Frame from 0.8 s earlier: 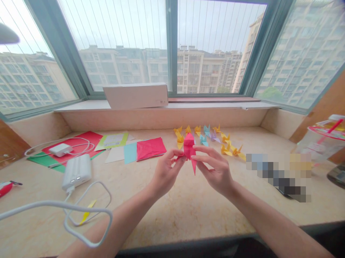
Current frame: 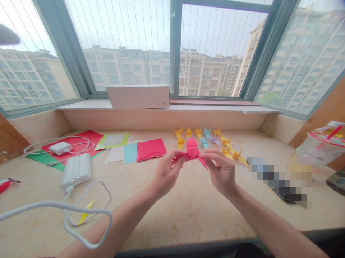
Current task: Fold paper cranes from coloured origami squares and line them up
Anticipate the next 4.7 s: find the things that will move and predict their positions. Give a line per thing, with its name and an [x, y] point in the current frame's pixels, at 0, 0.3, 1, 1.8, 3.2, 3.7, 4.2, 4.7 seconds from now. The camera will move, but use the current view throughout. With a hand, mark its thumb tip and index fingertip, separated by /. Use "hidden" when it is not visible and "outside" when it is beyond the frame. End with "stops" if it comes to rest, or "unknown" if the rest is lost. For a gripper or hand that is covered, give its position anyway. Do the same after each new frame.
red origami paper crane: [192, 150] [193, 151] [193, 148] [189, 151] [192, 165] [189, 167] [191, 168] [191, 166]
left hand: [186, 157]/[187, 159] [188, 158]/[189, 160] [186, 156]/[187, 158] [190, 160]/[196, 159] [189, 159]/[187, 158] [188, 158]/[179, 153] [188, 158]/[186, 161] [188, 157]/[183, 153]
right hand: [205, 158]/[200, 158] [205, 156]/[205, 154] [210, 153]/[208, 152] [196, 170]/[185, 170] [195, 160]/[195, 156] [189, 167]/[189, 161] [189, 167]/[185, 164] [190, 164]/[195, 150]

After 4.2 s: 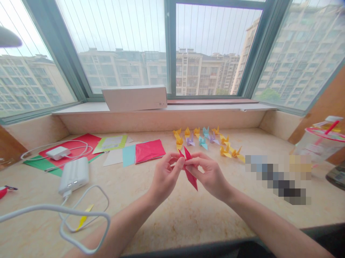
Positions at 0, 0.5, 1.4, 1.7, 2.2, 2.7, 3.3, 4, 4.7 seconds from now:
red origami paper crane: [189, 168] [190, 167] [187, 155] [184, 154] [185, 157] [186, 156] [187, 157] [189, 153] [192, 150]
left hand: [185, 159]/[184, 161] [185, 157]/[181, 154] [189, 163]/[189, 162] [186, 162]/[188, 161] [186, 161]/[188, 159] [185, 159]/[180, 156] [185, 158]/[183, 154] [191, 164]/[182, 149] [194, 166]/[193, 160]
right hand: [187, 168]/[183, 165] [188, 165]/[193, 151] [191, 162]/[187, 160] [186, 168]/[183, 153] [190, 161]/[184, 157] [191, 160]/[192, 155] [191, 162]/[191, 155] [192, 159]/[192, 156] [195, 156]/[193, 146]

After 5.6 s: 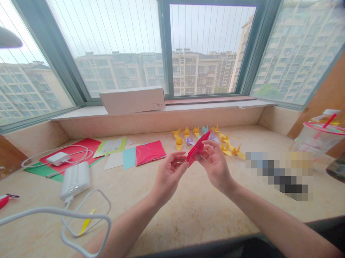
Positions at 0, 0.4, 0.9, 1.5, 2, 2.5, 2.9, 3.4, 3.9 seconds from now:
red origami paper crane: [197, 148] [197, 150] [194, 151] [188, 157] [185, 161] [185, 161] [191, 164] [190, 159] [191, 158]
left hand: [190, 163]/[185, 156] [189, 162]/[186, 164] [187, 161]/[183, 153] [187, 163]/[188, 163] [184, 158]/[180, 157] [186, 161]/[186, 159] [189, 164]/[192, 162] [187, 163]/[191, 159] [188, 164]/[188, 160]
right hand: [196, 155]/[203, 145] [197, 156]/[204, 147] [194, 158]/[196, 146] [190, 160]/[186, 157] [191, 162]/[186, 154] [188, 165]/[185, 156] [187, 166]/[187, 157] [191, 159]/[193, 153] [191, 159]/[189, 153]

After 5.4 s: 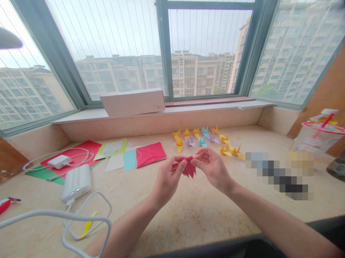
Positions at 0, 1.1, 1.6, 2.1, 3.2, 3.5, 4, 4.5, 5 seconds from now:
red origami paper crane: [188, 166] [186, 162] [192, 161] [188, 158] [190, 158] [189, 161] [189, 161] [187, 161] [186, 162]
left hand: [186, 161]/[187, 162] [185, 160]/[186, 164] [191, 164]/[192, 169] [190, 163]/[190, 166] [190, 164]/[193, 166] [190, 164]/[189, 170] [188, 162]/[188, 165] [188, 162]/[188, 165] [190, 163]/[187, 168]
right hand: [191, 161]/[196, 156] [192, 161]/[188, 158] [197, 155]/[198, 146] [193, 159]/[194, 154] [195, 162]/[194, 158] [193, 165]/[191, 162] [193, 162]/[192, 161] [191, 166]/[188, 165] [192, 166]/[189, 162]

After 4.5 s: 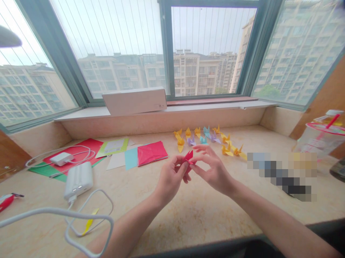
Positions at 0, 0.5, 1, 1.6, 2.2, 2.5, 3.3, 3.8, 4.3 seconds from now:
left hand: [190, 161]/[189, 164] [192, 162]/[189, 167] [191, 161]/[193, 162] [188, 158]/[193, 165] [188, 159]/[192, 162] [186, 157]/[189, 158] [186, 158]/[187, 159] [187, 159]/[187, 157] [190, 165]/[193, 162]
right hand: [193, 165]/[190, 164] [194, 165]/[190, 161] [197, 164]/[191, 163] [195, 168]/[184, 166] [198, 168]/[185, 168] [198, 162]/[194, 157] [195, 161]/[194, 158] [199, 160]/[193, 156] [197, 162]/[193, 160]

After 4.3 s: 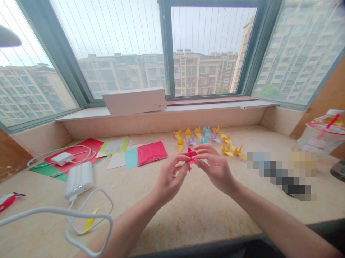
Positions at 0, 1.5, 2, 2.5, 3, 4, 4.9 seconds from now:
red origami paper crane: [191, 158] [193, 165] [191, 165] [189, 163] [190, 166] [190, 168] [190, 169]

